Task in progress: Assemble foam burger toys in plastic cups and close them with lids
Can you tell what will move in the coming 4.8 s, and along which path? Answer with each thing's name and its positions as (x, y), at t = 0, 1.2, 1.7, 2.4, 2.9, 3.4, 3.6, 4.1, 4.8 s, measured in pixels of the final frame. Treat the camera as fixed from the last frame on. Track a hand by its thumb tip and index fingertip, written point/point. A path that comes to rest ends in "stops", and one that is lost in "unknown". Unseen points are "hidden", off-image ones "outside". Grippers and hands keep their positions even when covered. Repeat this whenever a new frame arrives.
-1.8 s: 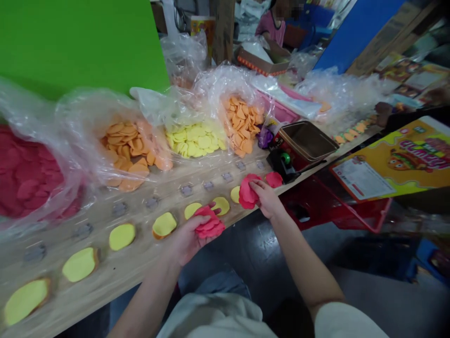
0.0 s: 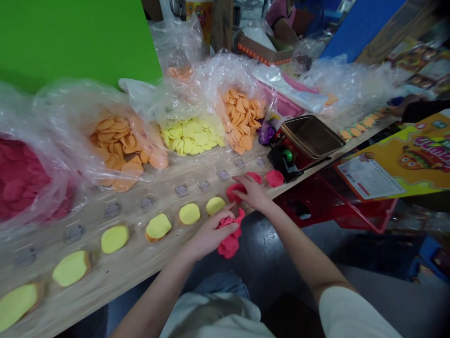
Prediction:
red foam tomato slice: hidden (227, 204) (214, 205) stops
red foam tomato slice: hidden hidden hidden (186, 241) (186, 213) (185, 216) stops
red foam tomato slice: hidden hidden hidden hidden hidden hidden hidden (148, 270) (148, 241)
stack of red foam slices: (229, 237) (200, 245) (206, 260) (183, 247) (159, 260) (182, 251) (186, 244) (143, 282) (127, 274)
left hand: (239, 224)/(234, 226) (200, 226)/(208, 221) (214, 242)/(211, 218) (164, 225)/(190, 221) (167, 250)/(176, 238) (182, 255)/(186, 225) (189, 246)/(192, 226) (146, 272)/(162, 255) (130, 266)/(133, 255)
right hand: (239, 189)/(234, 179) (224, 206)/(224, 196) (218, 205)/(211, 191) (199, 232)/(193, 211) (193, 208)/(197, 202) (196, 211)/(189, 202) (205, 218)/(192, 207) (162, 247)/(156, 237) (159, 229)/(162, 229)

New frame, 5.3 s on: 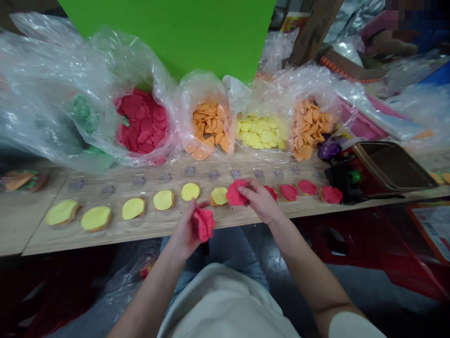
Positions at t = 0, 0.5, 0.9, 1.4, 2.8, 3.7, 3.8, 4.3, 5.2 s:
red foam tomato slice: (237, 192) (218, 197) (217, 193) stops
red foam tomato slice: hidden hidden hidden (202, 212) (189, 205) (194, 212) (198, 204) (196, 219) (203, 194)
stack of red foam slices: (204, 223) (206, 234) (218, 226) (208, 216) (202, 206) (214, 215) (211, 209) (211, 216) (210, 211)
left hand: (200, 201)/(209, 203) (210, 215)/(201, 196) (216, 221)/(213, 197) (193, 210)/(196, 200) (175, 206)/(178, 202) (186, 215)/(193, 209) (185, 214)/(190, 207) (185, 225)/(186, 214) (165, 212)/(178, 204)
right hand: (240, 187)/(238, 186) (218, 195)/(215, 194) (233, 199)/(224, 187) (225, 210)/(216, 200) (203, 203)/(202, 196) (201, 201)/(200, 200) (204, 200)/(205, 196) (203, 208)/(200, 208) (214, 181)/(215, 178)

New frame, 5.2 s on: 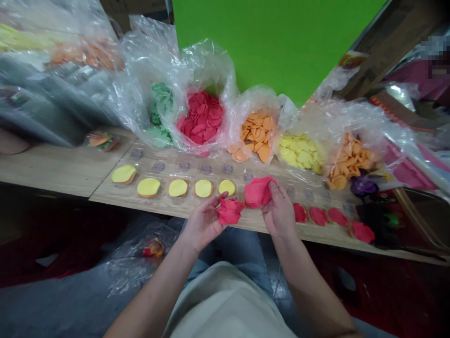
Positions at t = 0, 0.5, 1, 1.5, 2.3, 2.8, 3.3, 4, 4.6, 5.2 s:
red foam tomato slice: (258, 192) (244, 204) (226, 210) (228, 195) (226, 187) stops
stack of red foam slices: (229, 211) (112, 269) (150, 250) stops
left hand: (219, 197)/(228, 194) (87, 266)/(91, 261) (108, 258)/(110, 253) (224, 195)/(223, 193) (225, 206)/(230, 187) (225, 208)/(230, 186) (225, 210)/(231, 189) (205, 119)/(201, 110) (194, 118)/(195, 115) (186, 116)/(189, 116)
right hand: (272, 183)/(270, 181) (250, 194)/(247, 193) (224, 208)/(224, 202) (237, 194)/(237, 186) (228, 204)/(233, 189) (232, 198)/(234, 182) (239, 196)/(236, 180) (243, 163)/(236, 154) (207, 124)/(209, 108) (208, 129)/(209, 115)

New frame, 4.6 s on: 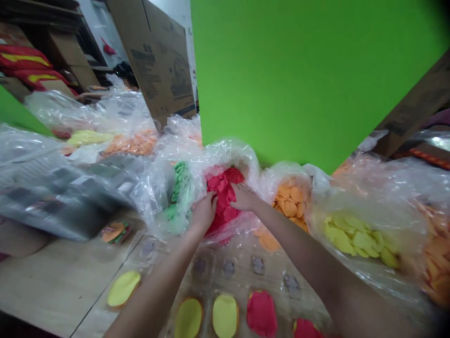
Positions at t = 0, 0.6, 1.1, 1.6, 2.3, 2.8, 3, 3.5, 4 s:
red foam tomato slice: hidden hidden (239, 206) outside (222, 324) (224, 330) stops
red foam tomato slice: hidden hidden hidden hidden outside (170, 326) outside (183, 329) (180, 329)
red foam tomato slice: hidden hidden hidden (192, 330) outside (155, 330) (155, 334) (165, 325) (157, 330)
left hand: (217, 198)/(218, 192) (210, 208)/(212, 204) (165, 267)/(177, 252) (177, 312)/(201, 304) outside/(171, 330) outside/(168, 320) outside/(169, 332) outside/(172, 315) outside
right hand: (230, 202)/(232, 182) (232, 209)/(233, 191) (230, 214)/(233, 204) outside (227, 321)/(224, 307) outside/(209, 334) outside/(214, 316) outside/(196, 315) outside

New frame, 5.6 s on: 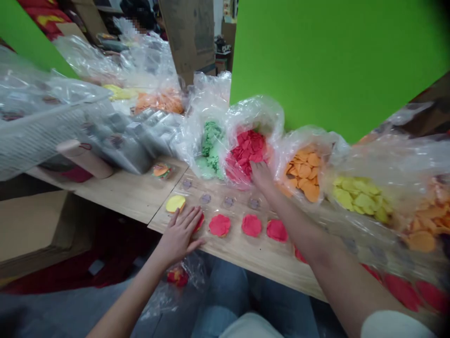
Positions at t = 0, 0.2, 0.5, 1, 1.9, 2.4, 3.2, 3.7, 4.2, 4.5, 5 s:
red foam tomato slice: hidden (252, 171) (224, 172) (171, 205) (174, 204) (174, 204) (174, 204) (174, 204) hidden hidden hidden
bunch of green foam lettuce leaves: hidden hidden hidden hidden hidden (210, 131) (198, 202) (144, 253) (152, 244) (153, 241) (138, 230)
green foam lettuce leaf: hidden hidden hidden hidden hidden hidden hidden (194, 210) (175, 204) (176, 200) (176, 200)
left hand: (203, 240)/(204, 212) (202, 243)/(201, 214) (202, 239)/(201, 217) (174, 224)/(165, 204) (204, 150)/(208, 147) (219, 134)/(217, 130) (188, 193)/(196, 187) (144, 241)/(149, 233) (164, 234)/(163, 206) (163, 235)/(169, 204) (137, 220)/(142, 215)
right hand: (253, 172)/(250, 168) (254, 167)/(253, 167) (225, 167)/(226, 161) (174, 200)/(173, 197) (245, 220)/(229, 212) unknown

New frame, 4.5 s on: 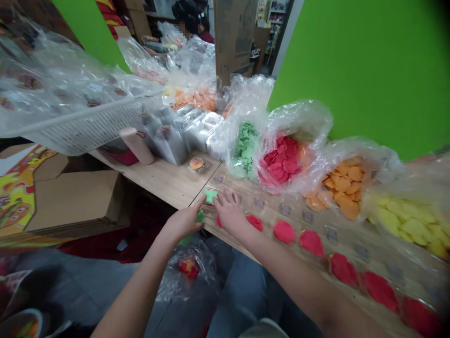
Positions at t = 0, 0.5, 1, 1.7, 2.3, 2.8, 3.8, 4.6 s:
bunch of green foam lettuce leaves: (193, 227) (186, 215) (196, 230) (217, 233) (237, 245) (222, 226) (251, 250) hidden
green foam lettuce leaf: hidden hidden hidden hidden hidden (260, 232) (267, 225) (267, 225)
left hand: (202, 224)/(207, 195) (187, 205)/(189, 202) (207, 226)/(201, 210) (216, 242)/(227, 211) (242, 235)/(241, 228) (225, 227)/(224, 210) (250, 253)/(258, 230) (287, 247)/(290, 235)
right hand: (219, 209)/(214, 199) (220, 205)/(213, 194) (227, 215)/(225, 206) (245, 226)/(238, 212) (252, 234)/(248, 233) (264, 226)/(263, 220) (276, 254)/(272, 235) (293, 226)/(290, 220)

